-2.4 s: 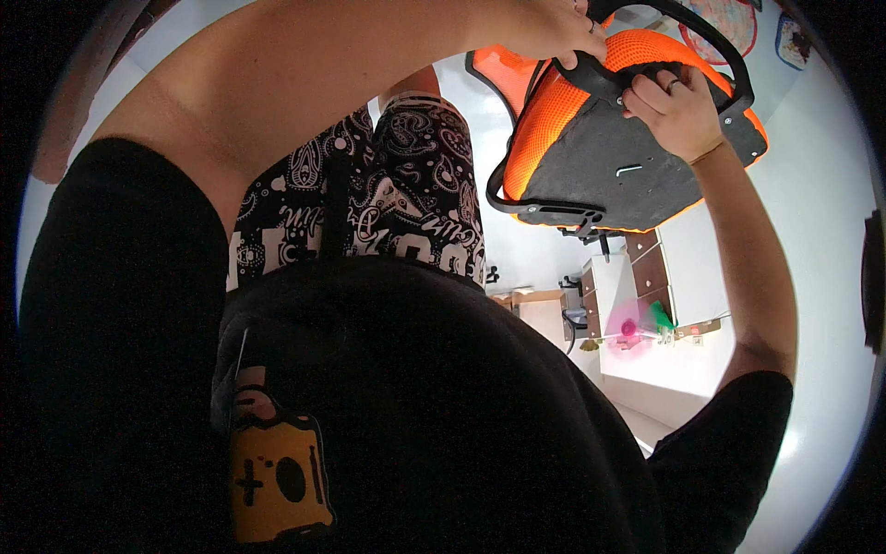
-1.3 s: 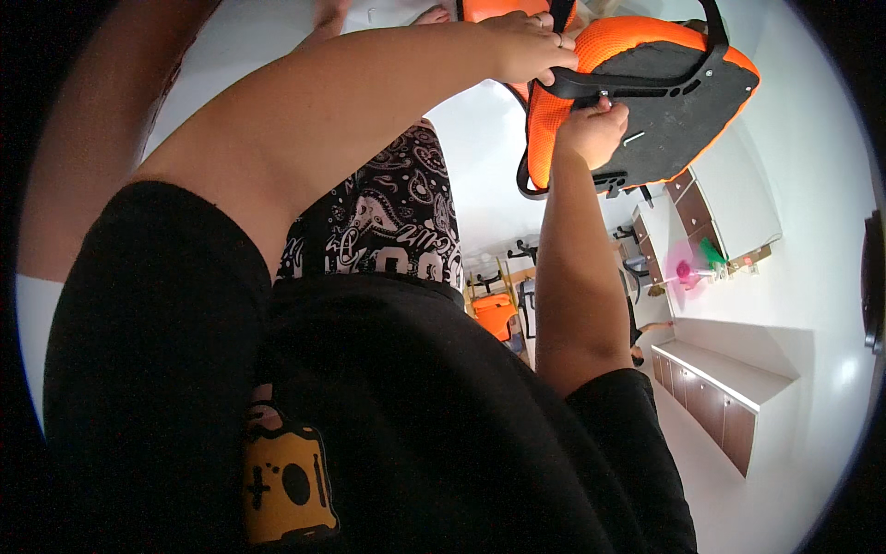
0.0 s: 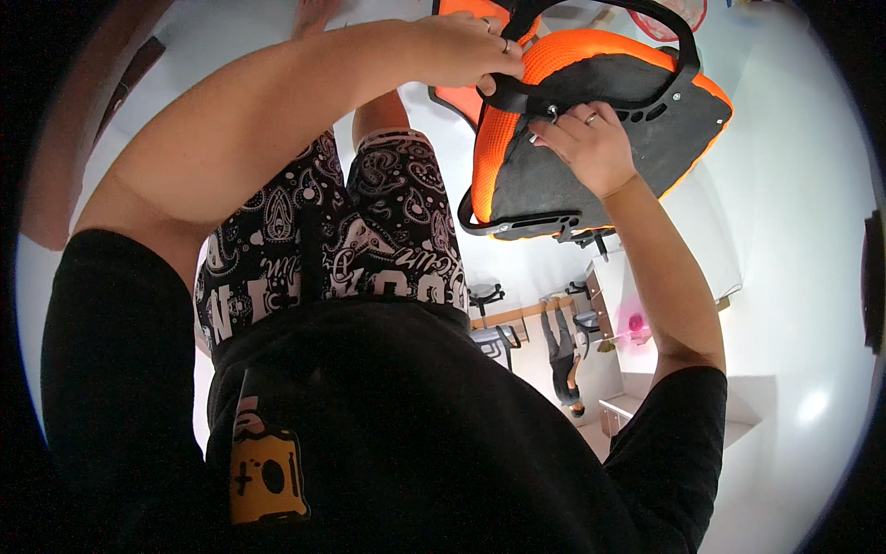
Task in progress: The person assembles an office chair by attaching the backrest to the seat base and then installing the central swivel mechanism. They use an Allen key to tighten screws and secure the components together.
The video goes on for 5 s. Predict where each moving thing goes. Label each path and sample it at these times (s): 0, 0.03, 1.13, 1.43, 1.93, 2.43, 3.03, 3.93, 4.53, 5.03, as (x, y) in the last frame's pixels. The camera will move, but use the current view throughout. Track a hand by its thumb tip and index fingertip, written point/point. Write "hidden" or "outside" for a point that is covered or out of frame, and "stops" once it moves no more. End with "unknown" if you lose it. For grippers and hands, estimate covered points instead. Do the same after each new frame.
silver Allen key: (544, 126) (543, 124) (477, 88) (442, 65) (422, 88) (439, 121) (418, 115) (467, 14) hidden hidden
left hand: (482, 95)/(513, 73) (480, 96)/(511, 71) (507, 120)/(509, 93) (500, 106)/(493, 98) (489, 89)/(494, 118) (506, 121)/(506, 147) (488, 122)/(486, 148) (507, 92)/(508, 91) (523, 9)/outside (636, 24)/outside
right hand: (540, 143)/(538, 129) (538, 142)/(537, 129) (542, 110)/(564, 91) (537, 113)/(565, 107) (524, 115)/(548, 112) (525, 135)/(549, 130) (511, 137)/(537, 132) (547, 127)/(561, 118) (567, 82)/(584, 76) (650, 131)/(651, 132)

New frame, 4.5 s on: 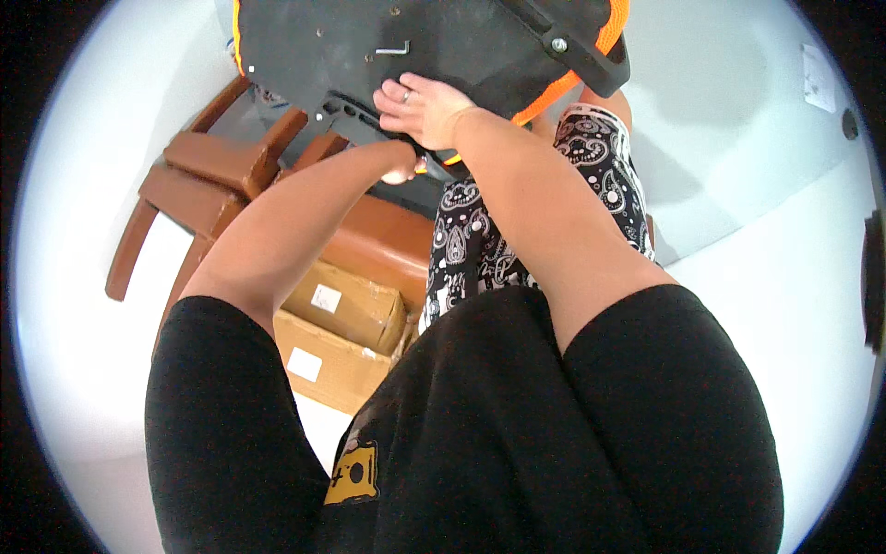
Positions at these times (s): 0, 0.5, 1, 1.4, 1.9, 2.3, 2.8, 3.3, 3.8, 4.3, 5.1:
silver Allen key: hidden hidden (310, 102) (395, 79) (358, 45) stops
silver Allen key: (393, 50) (393, 50) (393, 50) (393, 50) (393, 50) outside (333, 106) (341, 119) (333, 116) (327, 99) (323, 32)
left hand: (424, 172)/(404, 176) (358, 162)/(357, 169) (288, 126)/(301, 122) (348, 144)/(324, 130) (326, 130)/(319, 127) (327, 159)/(322, 152) (340, 143)/(337, 140) (353, 147)/(350, 145) (346, 141)/(353, 133) (350, 135)/(351, 125) (362, 95)/(349, 95)
right hand: (408, 127)/(392, 115) (338, 153)/(331, 141) (387, 154)/(384, 143) (347, 98)/(356, 107) (277, 80)/(258, 78) (260, 28)/(255, 45) (312, 152)/(305, 148) (328, 153)/(323, 155) (323, 145)/(318, 145) (318, 126)/(310, 128) (315, 76)/(303, 73)

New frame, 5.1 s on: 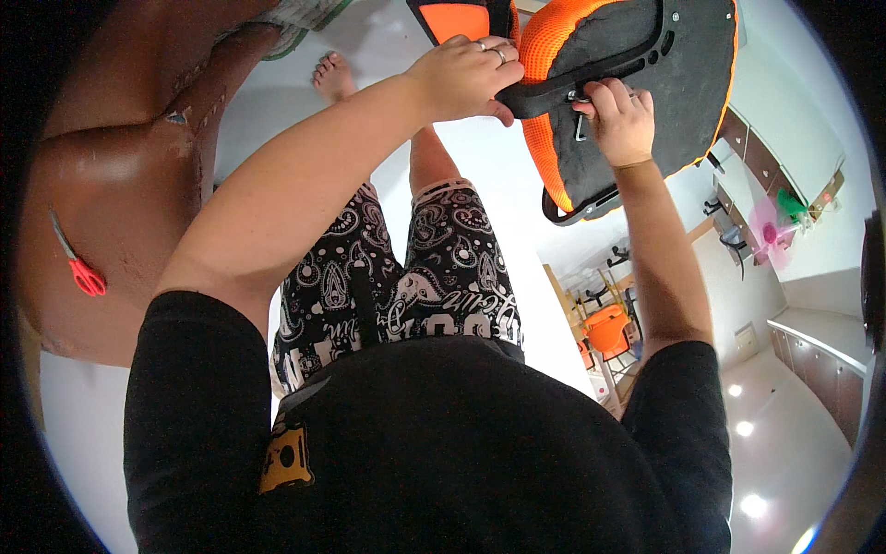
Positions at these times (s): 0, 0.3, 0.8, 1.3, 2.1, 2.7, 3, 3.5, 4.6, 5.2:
small metal screws: hidden hidden hidden hidden hidden hidden hidden (421, 163) (421, 163) (401, 165)
left hand: (503, 117)/(506, 73) (498, 119)/(509, 82) (497, 116)/(504, 79) (482, 97)/(492, 50) (475, 73)/(471, 58) (373, 82)/(385, 93) (354, 89)/(357, 90) (354, 108)/(338, 102) (422, 123)/(424, 111) (449, 151)/(454, 145)
right hand: (573, 100)/(590, 91) (569, 105)/(588, 103) (562, 104)/(571, 108) (618, 107)/(628, 103) (573, 156)/(561, 134) (429, 166)/(431, 142) (366, 218)/(362, 212) (336, 166)/(330, 163) (399, 130)/(396, 127) (397, 151)/(398, 147)

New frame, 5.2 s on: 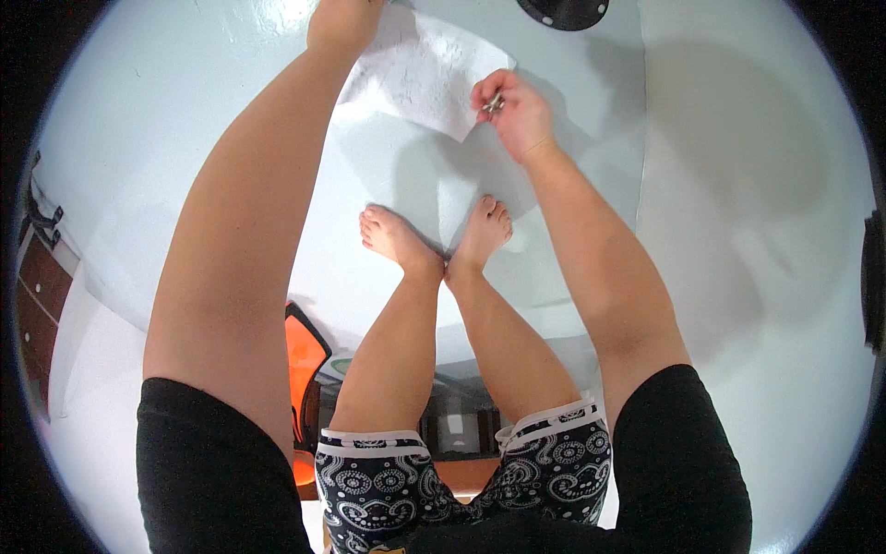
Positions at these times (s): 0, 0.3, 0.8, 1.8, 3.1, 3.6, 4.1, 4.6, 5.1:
black swivel mechanism with lever: (563, 11) (556, 19) (415, 160) (268, 384) (261, 484) (229, 438) (213, 444) (205, 452) (194, 439)
left hand: outside (412, 4)/(391, 2) (376, 105)/(381, 116) (253, 371)/(262, 370) (335, 481)/(339, 481) (267, 469)/(268, 467) (238, 457)/(239, 438) (213, 453)/(199, 439) (226, 450)/(207, 435)
right hand: (494, 79)/(484, 88) outside (405, 172)/(443, 149) (167, 199)/(236, 165) (258, 494)/(268, 490) (212, 438)/(195, 420) (220, 447)/(185, 431) (277, 493)/(271, 474) (161, 433)/(154, 424)

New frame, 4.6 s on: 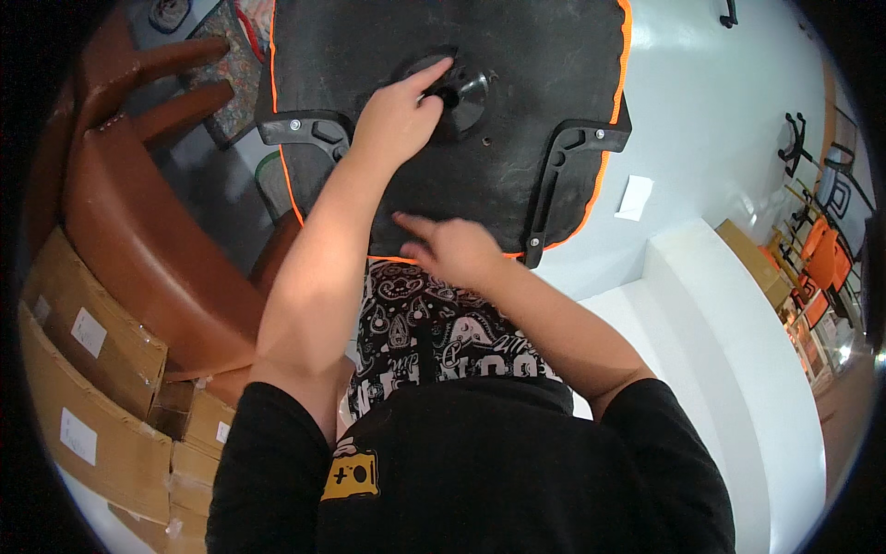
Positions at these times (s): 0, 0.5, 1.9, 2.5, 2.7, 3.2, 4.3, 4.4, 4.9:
black swivel mechanism with lever: (454, 97) (463, 69) (459, 105) (450, 102) (449, 103) (455, 99) (446, 101) stops
small metal screws: hidden hidden hidden hidden hidden hidden (541, 61) (534, 61) (501, 63)
left hand: (432, 99)/(441, 59) (426, 130)/(428, 70) (433, 156)/(417, 90) (430, 157)/(405, 93) (430, 158)/(405, 94) (437, 155)/(412, 91) (423, 146)/(402, 95) (410, 134)/(398, 94) (394, 133)/(394, 116)
right hand: (408, 250)/(405, 220) (542, 56)/(547, 38) (538, 124)/(538, 112) (531, 111)/(529, 100) (530, 110)/(528, 99) (538, 111)/(540, 98) (539, 65)/(539, 52) (532, 55)/(528, 47) (500, 64)/(503, 60)

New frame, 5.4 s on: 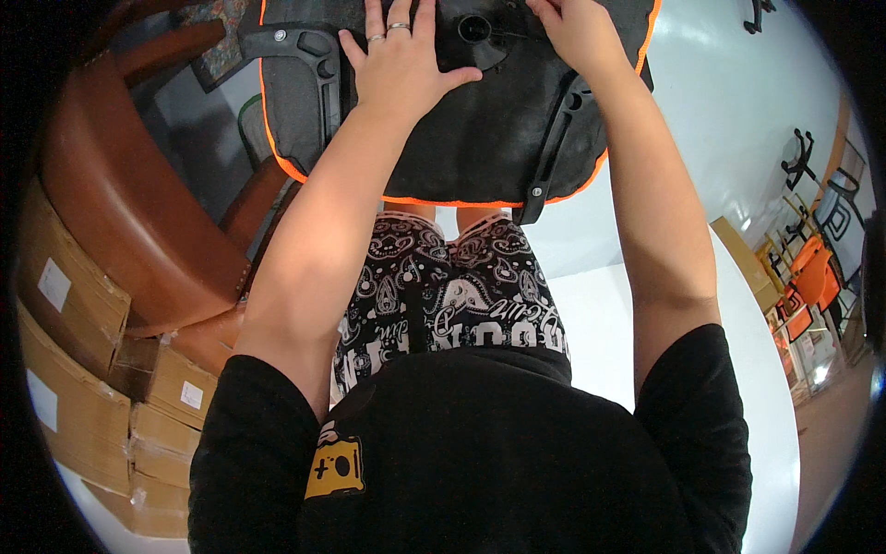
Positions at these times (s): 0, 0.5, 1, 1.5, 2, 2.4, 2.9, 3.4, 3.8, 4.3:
small metal screws: (531, 4) (527, 9) (524, 12) (506, 10) (509, 8) hidden hidden hidden hidden hidden
right hand: outside (535, 8)/(546, 5) (533, 12)/(543, 10) (522, 8)/(526, 2) (519, 8)/(516, 6) (520, 9)/(531, 11) (519, 8)/(534, 8) (518, 3)/(536, 3) stops

